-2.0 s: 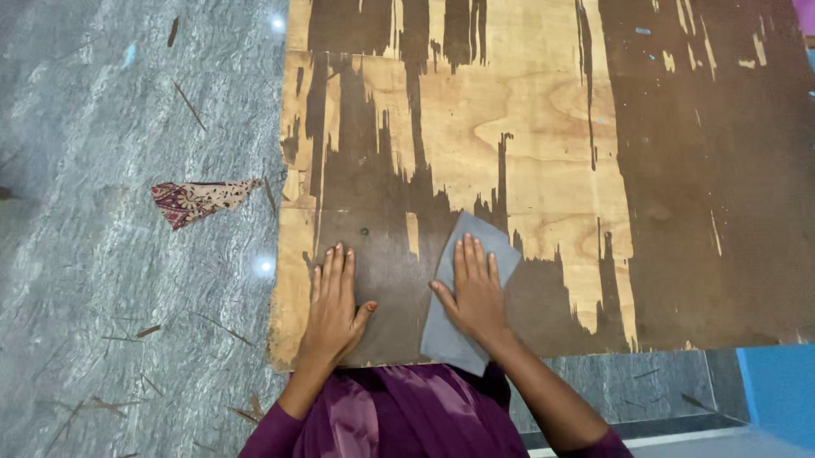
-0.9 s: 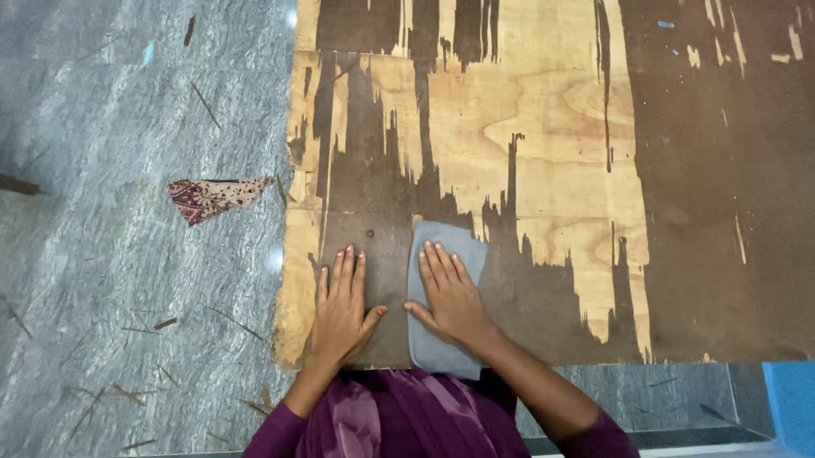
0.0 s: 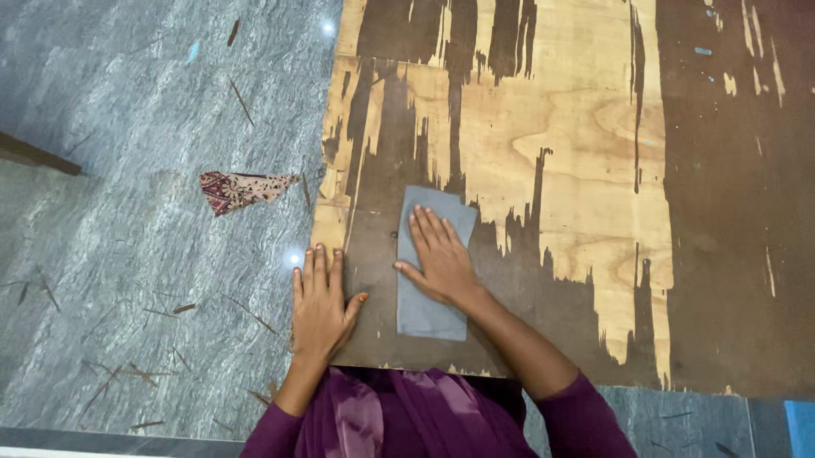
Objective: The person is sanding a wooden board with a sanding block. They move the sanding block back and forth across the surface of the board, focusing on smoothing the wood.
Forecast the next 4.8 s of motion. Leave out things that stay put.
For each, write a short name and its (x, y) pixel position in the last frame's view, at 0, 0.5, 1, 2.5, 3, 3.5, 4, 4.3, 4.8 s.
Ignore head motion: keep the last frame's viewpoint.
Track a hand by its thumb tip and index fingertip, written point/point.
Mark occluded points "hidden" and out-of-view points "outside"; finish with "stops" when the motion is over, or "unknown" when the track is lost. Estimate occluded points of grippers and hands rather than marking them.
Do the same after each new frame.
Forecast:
folded grey sandpaper: (434, 263) (367, 290) (454, 310) (447, 307) (406, 228) (456, 310) (403, 230) (462, 253) (406, 300)
left hand: (364, 290)/(332, 248) (349, 288)/(319, 243) (399, 308)/(370, 257) (392, 310)/(349, 258) (392, 309)/(348, 257) (394, 311)/(351, 258) (397, 312)/(356, 258) stops
right hand: (395, 262)/(412, 214) (341, 303)/(335, 252) (412, 314)/(427, 264) (410, 307)/(419, 262) (373, 222)/(386, 181) (417, 307)/(430, 261) (373, 226)/(383, 185) (431, 242)/(454, 204) (379, 304)/(377, 259)

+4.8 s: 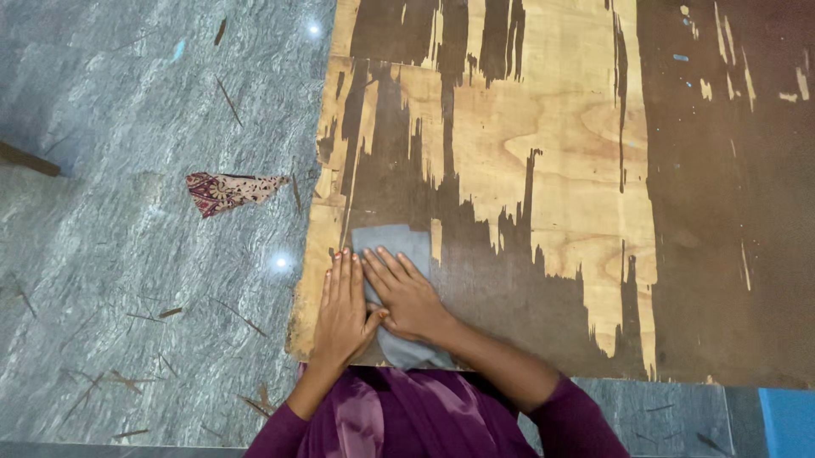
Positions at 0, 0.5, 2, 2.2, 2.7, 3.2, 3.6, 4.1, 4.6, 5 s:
folded grey sandpaper: (400, 296) (459, 275) (508, 306) (430, 263) (449, 315) (384, 236) (407, 307) (381, 290) (412, 313) (384, 255)
left hand: (392, 307)/(352, 256) (402, 308)/(371, 257) (405, 320)/(369, 267) (403, 323)/(363, 268) (385, 329)/(349, 272) (323, 305)/(302, 270) (330, 338)/(296, 276) (365, 306)/(344, 265) (370, 310)/(340, 259) (367, 311)/(337, 257)
right hand: (373, 301)/(370, 256) (425, 264)/(449, 224) (469, 293)/(497, 255) (392, 264)/(410, 219) (409, 317)/(427, 267) (347, 244)/(357, 195) (373, 324)/(373, 270) (347, 297)/(351, 246) (374, 313)/(384, 265) (349, 252)/(359, 208)

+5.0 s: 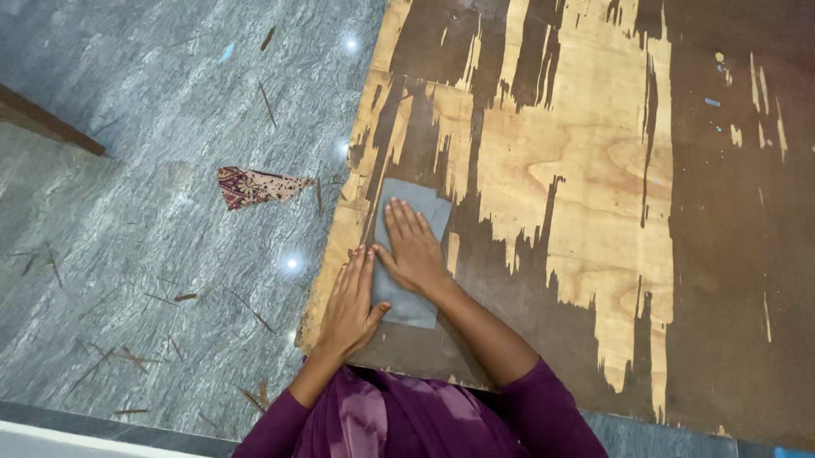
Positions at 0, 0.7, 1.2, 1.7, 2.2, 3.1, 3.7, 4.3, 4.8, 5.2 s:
folded grey sandpaper: (410, 253) (399, 301) (434, 232) (442, 316) (399, 234) (434, 240) (430, 317) (427, 262) (414, 285) (450, 243)
left hand: (392, 302)/(367, 250) (376, 300)/(354, 248) (397, 300)/(368, 251) (398, 301)/(367, 249) (369, 299)/(346, 246) (330, 310)/(323, 252) (320, 307)/(319, 251) (396, 307)/(355, 256) (394, 300)/(365, 258) (382, 236)/(371, 224)
right hand: (378, 247)/(391, 207) (368, 302)/(369, 254) (401, 219)/(430, 183) (402, 312)/(434, 267) (360, 240)/(375, 192) (395, 245)/(410, 200) (402, 340)/(389, 296) (394, 260)/(404, 219) (384, 284)/(386, 242) (421, 231)/(442, 195)

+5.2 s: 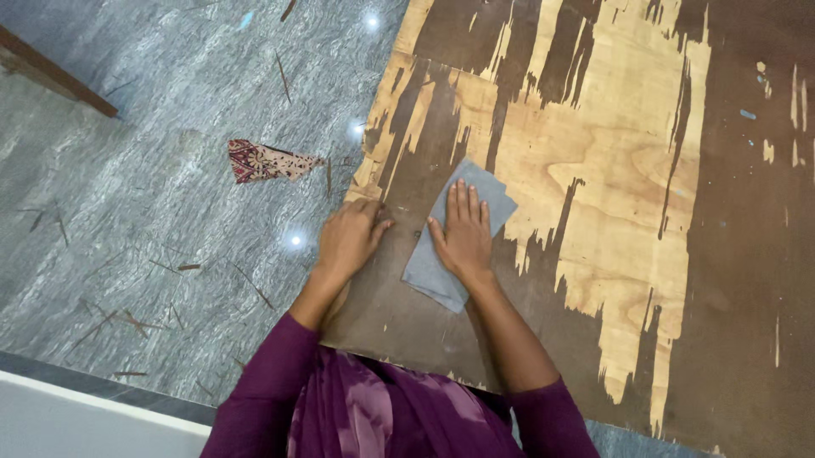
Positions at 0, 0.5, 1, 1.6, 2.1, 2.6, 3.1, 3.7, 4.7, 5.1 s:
folded grey sandpaper: (458, 235) (444, 245) (444, 150) (412, 300) (441, 170) (428, 289) (442, 228) (461, 314) (431, 220) (428, 289)
left hand: (390, 222)/(380, 209) (414, 178)/(414, 171) (407, 159)/(406, 135) (394, 147)/(412, 132) (413, 157)/(420, 142) (426, 166)/(425, 148) (422, 165)/(424, 147) (421, 148)/(418, 130) (407, 133)/(422, 128) (409, 133)/(424, 130)
right hand: (430, 221)/(454, 186) (421, 220)/(444, 187) (415, 128)/(437, 97) (377, 302)/(386, 255) (417, 154)/(431, 116) (394, 280)/(405, 236) (414, 210)/(436, 173) (423, 304)/(445, 259) (399, 211)/(414, 172) (397, 273)/(410, 231)

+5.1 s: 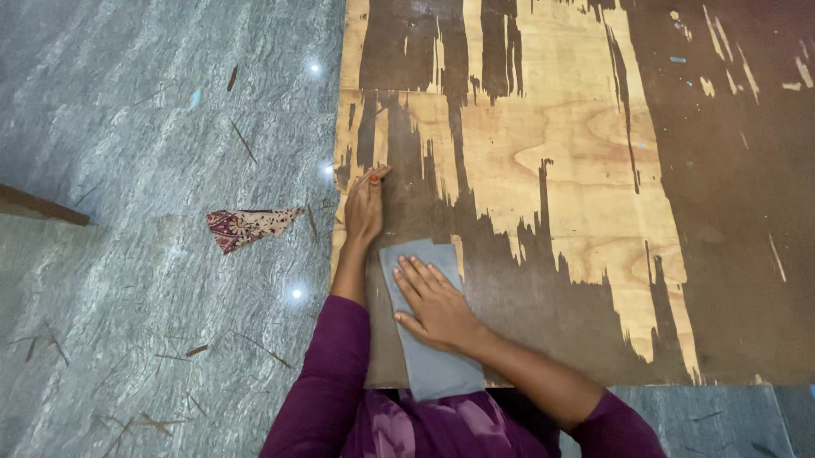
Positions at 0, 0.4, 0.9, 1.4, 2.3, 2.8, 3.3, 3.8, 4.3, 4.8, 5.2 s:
folded grey sandpaper: (432, 319) (420, 208) (414, 267) (429, 320) (423, 253) (482, 314) (422, 203) (428, 238) (436, 335) (439, 293) (402, 271)
left hand: (373, 175)/(387, 168) (371, 174)/(387, 169) (367, 172)/(386, 167) (368, 173)/(388, 170) (378, 172)/(392, 168) (381, 174)/(392, 168) (385, 178)/(395, 170) (395, 177)/(401, 170) (425, 206)/(416, 199) (407, 276)/(401, 266) (422, 271)/(414, 237)
right hand: (398, 312)/(399, 267) (392, 193)/(406, 158) (378, 264)/(382, 223) (393, 318)/(394, 269) (388, 251)/(394, 206) (444, 299)/(459, 254) (392, 194)/(398, 153) (399, 229)/(411, 187) (440, 269)/(443, 252) (490, 254)/(493, 244) (427, 270)/(429, 235)

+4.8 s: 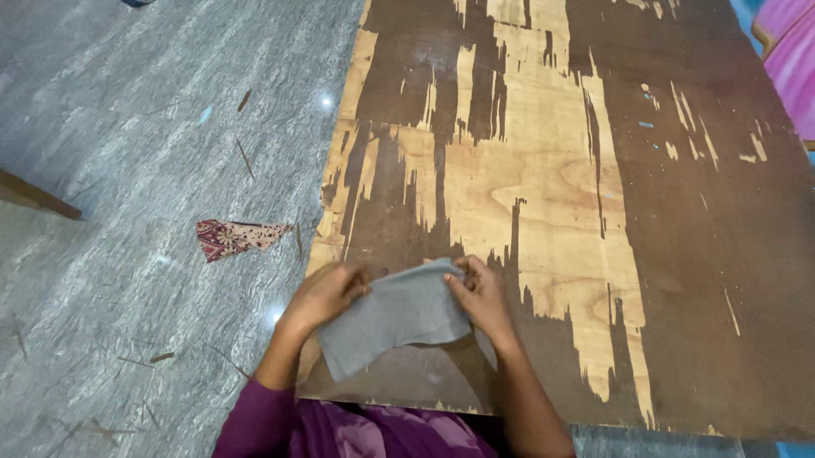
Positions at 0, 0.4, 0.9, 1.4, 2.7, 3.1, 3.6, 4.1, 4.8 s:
folded grey sandpaper: (395, 313) (364, 292) (370, 217) (373, 265) (385, 247) (382, 257) (382, 198) (384, 235) (374, 232)
left hand: (365, 294)/(361, 285) (383, 294)/(379, 260) (383, 217)/(375, 192) (389, 271)/(377, 239) (400, 255)/(391, 223) (398, 267)/(389, 233) (396, 199)/(387, 172) (398, 247)/(388, 215) (391, 237)/(380, 208)
right hand: (445, 279)/(450, 271) (387, 292)/(393, 259) (381, 212)/(388, 188) (387, 268)/(391, 235) (395, 254)/(404, 222) (395, 267)/(400, 232) (396, 191)/(399, 170) (396, 242)/(402, 213) (388, 232)/(390, 203)

